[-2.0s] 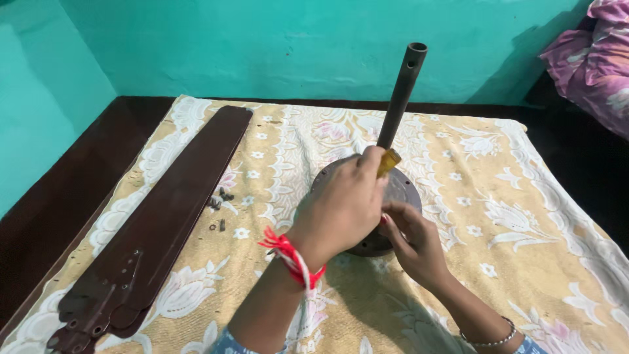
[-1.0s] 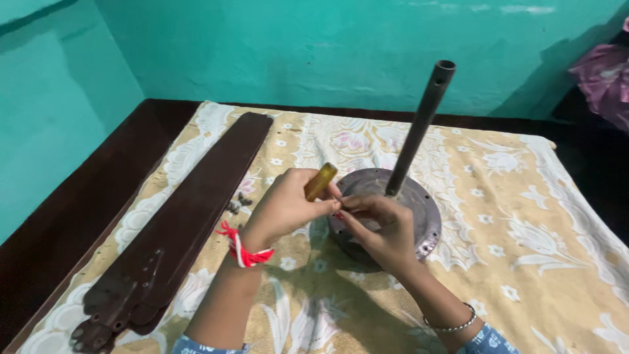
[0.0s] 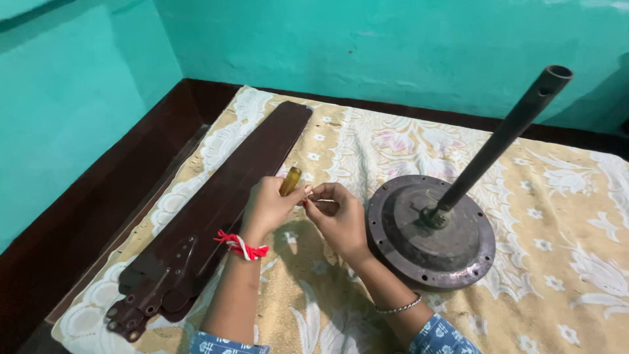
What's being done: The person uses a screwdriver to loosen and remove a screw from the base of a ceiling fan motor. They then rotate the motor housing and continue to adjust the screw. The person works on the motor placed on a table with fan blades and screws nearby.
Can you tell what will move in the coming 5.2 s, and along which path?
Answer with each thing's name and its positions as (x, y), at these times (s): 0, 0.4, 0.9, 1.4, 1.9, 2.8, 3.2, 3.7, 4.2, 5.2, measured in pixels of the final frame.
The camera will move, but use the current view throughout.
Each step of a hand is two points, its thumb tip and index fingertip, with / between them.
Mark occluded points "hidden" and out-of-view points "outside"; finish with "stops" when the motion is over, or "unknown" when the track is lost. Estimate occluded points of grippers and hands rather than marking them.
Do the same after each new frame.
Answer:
yellow-handled screwdriver: (289, 183) (288, 189) (276, 192) (271, 194) (265, 186) (270, 195) (280, 191) (348, 207) (362, 212) (360, 209)
small dark metal screw: (308, 197) (297, 207) (283, 211) (280, 214) (276, 221) (283, 218) stops
left hand: (308, 189)/(296, 199) (299, 196)/(286, 202) (280, 201)/(272, 197) (276, 203)/(267, 201) (273, 195)/(261, 196) (274, 204)/(273, 202) (284, 197)/(280, 196) (356, 212)/(348, 212) (372, 216)/(368, 216) (374, 210)/(366, 226)
right hand: (308, 201)/(313, 194) (298, 211)/(302, 206) (283, 216)/(288, 209) (282, 219)/(286, 212) (281, 221)/(285, 213) (288, 222)/(292, 212) (326, 225)/(328, 214) (498, 219)/(512, 202) (491, 223)/(475, 227) (487, 245)/(473, 246)

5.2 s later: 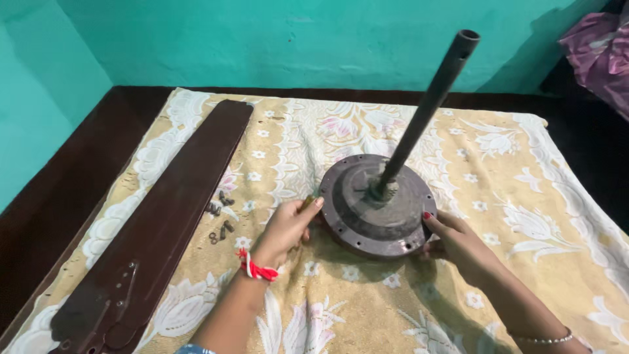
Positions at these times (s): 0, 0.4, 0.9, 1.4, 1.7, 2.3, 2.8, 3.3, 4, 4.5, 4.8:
yellow-handled screwdriver: (307, 204) (316, 221) (312, 216) (307, 213) (313, 225) (280, 208) (338, 182) (365, 187) (370, 191) (387, 185) (382, 180)
ceiling fan motor with downrod: (377, 204) (380, 205) (386, 206) (376, 206) (381, 214) (376, 203) (379, 211) (384, 210) (382, 211) (388, 215) (387, 215)
small dark metal screw: hidden hidden (350, 242) (344, 243) (358, 256) (355, 245) (353, 254) (375, 252) (373, 254) hidden hidden
left hand: (320, 202)/(316, 219) (336, 226)/(335, 235) (332, 221)/(327, 216) (324, 215)/(325, 204) (331, 227)/(329, 234) (286, 176)/(293, 174) (353, 173)/(344, 146) (374, 182)/(360, 126) (385, 183)/(373, 131) (397, 196)/(400, 146) (391, 184)/(393, 138)
right hand: (430, 217)/(419, 220) (437, 193)/(429, 191) (432, 176)/(420, 179) (474, 170)/(410, 172) (473, 162)/(408, 173) (400, 228)/(431, 182) (365, 275)/(370, 258) (378, 268)/(390, 268) (377, 271)/(388, 268) (377, 271)/(386, 264) (373, 271)/(373, 255)

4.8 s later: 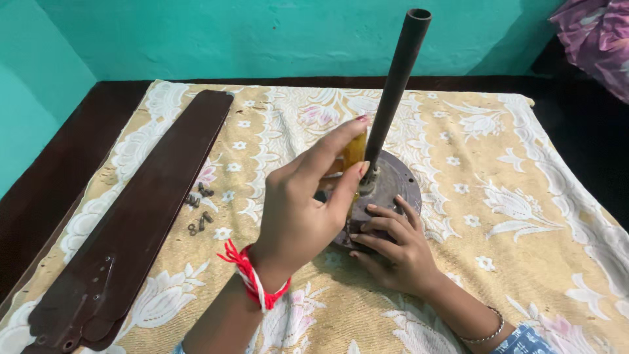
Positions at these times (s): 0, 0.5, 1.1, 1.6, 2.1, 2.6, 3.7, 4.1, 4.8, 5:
yellow-handled screwdriver: (354, 162) (365, 170) (365, 166) (358, 156) (357, 157) (363, 161) (353, 158) (360, 161) (354, 157) (348, 159)
left hand: (364, 166)/(363, 118) (376, 185)/(378, 137) (370, 180)/(384, 130) (363, 168)/(368, 113) (363, 170)/(369, 115) (372, 173)/(377, 121) (369, 169)/(366, 118) (372, 173)/(377, 118) (367, 166)/(365, 110) (367, 165)/(363, 108)
right hand: (356, 255)/(356, 240) (353, 254)/(351, 243) (355, 256)/(351, 243) (353, 254)/(352, 241) (352, 254)/(351, 242) (353, 253)/(352, 240) (354, 254)/(363, 221) stops

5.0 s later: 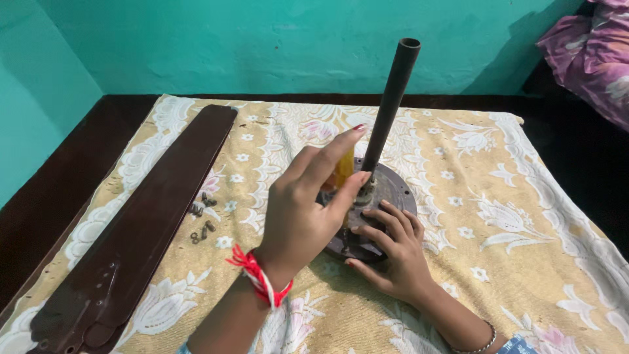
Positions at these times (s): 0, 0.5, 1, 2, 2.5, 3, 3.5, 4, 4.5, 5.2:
yellow-handled screwdriver: (345, 172) (354, 188) (357, 174) (349, 175) (358, 180) (351, 177) (345, 170) (343, 173) (351, 175) (342, 176)
left hand: (363, 178)/(359, 126) (376, 193)/(377, 144) (369, 183)/(374, 134) (360, 182)/(372, 129) (377, 187)/(378, 140) (368, 180)/(363, 130) (357, 180)/(365, 125) (357, 180)/(358, 129) (367, 186)/(368, 127) (358, 179)/(364, 120)

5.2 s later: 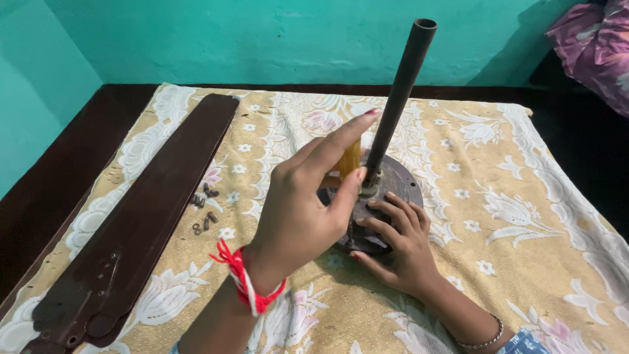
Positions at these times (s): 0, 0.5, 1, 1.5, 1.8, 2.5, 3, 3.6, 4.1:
left hand: (365, 169)/(373, 107) (372, 178)/(367, 120) (367, 177)/(377, 113) (371, 178)/(371, 120) (371, 170)/(371, 104) (365, 180)/(375, 114) (380, 186)/(373, 122) (365, 183)/(363, 113) (367, 185)/(363, 120)

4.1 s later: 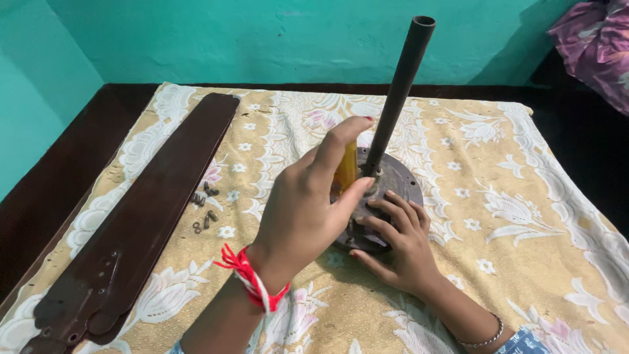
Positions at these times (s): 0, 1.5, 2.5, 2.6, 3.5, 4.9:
left hand: (367, 183)/(362, 118) (373, 171)/(359, 116) (374, 179)/(373, 116) stops
right hand: (356, 254)/(363, 220) (414, 203)/(415, 186) stops

